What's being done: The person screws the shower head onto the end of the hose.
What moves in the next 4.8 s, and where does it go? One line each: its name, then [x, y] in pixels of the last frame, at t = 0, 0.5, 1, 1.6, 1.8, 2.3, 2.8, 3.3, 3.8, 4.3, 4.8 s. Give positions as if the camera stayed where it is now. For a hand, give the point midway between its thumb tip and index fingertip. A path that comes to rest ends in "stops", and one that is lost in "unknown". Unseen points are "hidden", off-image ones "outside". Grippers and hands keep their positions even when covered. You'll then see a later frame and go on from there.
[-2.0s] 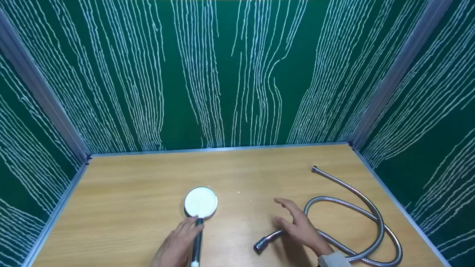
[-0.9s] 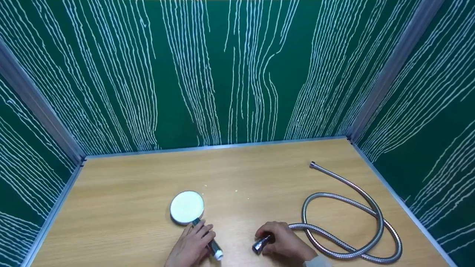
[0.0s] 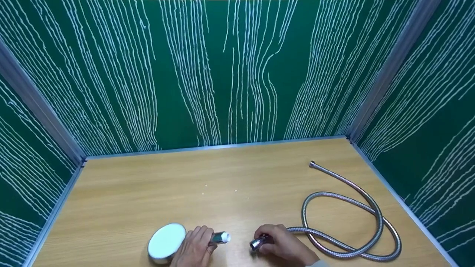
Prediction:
chrome shower head with white face: [184, 242] [180, 245] [179, 250] [183, 250] stops
right hand: [266, 242] [265, 229] [263, 227] [258, 238] stops

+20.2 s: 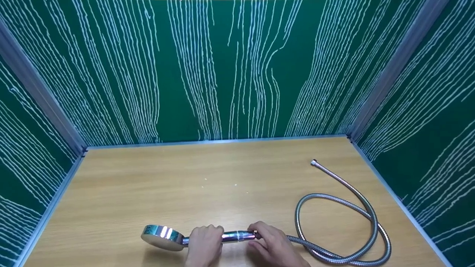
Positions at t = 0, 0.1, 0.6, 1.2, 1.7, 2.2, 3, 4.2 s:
left hand: [225, 236] [225, 236] [236, 236] stops

